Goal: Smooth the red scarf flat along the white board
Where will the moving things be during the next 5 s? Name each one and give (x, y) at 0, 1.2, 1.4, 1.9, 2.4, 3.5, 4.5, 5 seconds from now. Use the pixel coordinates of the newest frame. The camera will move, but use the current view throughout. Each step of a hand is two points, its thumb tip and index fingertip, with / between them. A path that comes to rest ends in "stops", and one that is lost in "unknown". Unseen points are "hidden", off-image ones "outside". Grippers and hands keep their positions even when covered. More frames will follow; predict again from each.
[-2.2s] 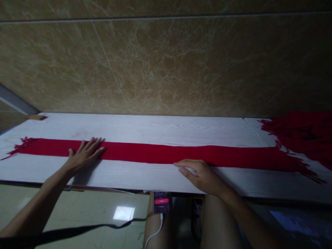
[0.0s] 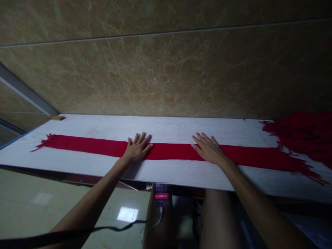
right hand: (192, 146)/(192, 138) (207, 143)/(206, 137) (208, 143)/(206, 137) (208, 144)/(206, 137) (207, 144)/(206, 137) (212, 141)/(209, 140) (224, 140)/(221, 143) (223, 139)/(222, 142)

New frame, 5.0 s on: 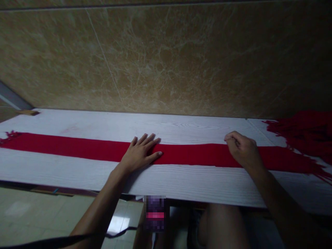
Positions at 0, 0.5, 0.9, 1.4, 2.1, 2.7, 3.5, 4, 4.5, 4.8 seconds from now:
right hand: (228, 139)/(226, 143) (228, 142)/(228, 146) (229, 140)/(229, 146) (232, 141)/(229, 143) (231, 145)/(226, 145) (232, 142)/(224, 141) (231, 139)/(223, 139) (232, 139)/(222, 139) (222, 135)/(217, 134) (222, 104)/(206, 106)

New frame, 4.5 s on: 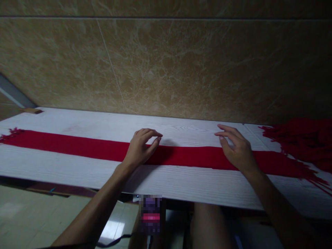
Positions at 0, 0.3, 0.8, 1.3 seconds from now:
left hand: (160, 138)/(163, 137) (193, 130)/(196, 128) (189, 128)/(191, 126) (187, 129)/(189, 130)
right hand: (219, 137)/(214, 136) (219, 108)/(205, 109) (208, 120)/(194, 118) (209, 121)/(193, 119)

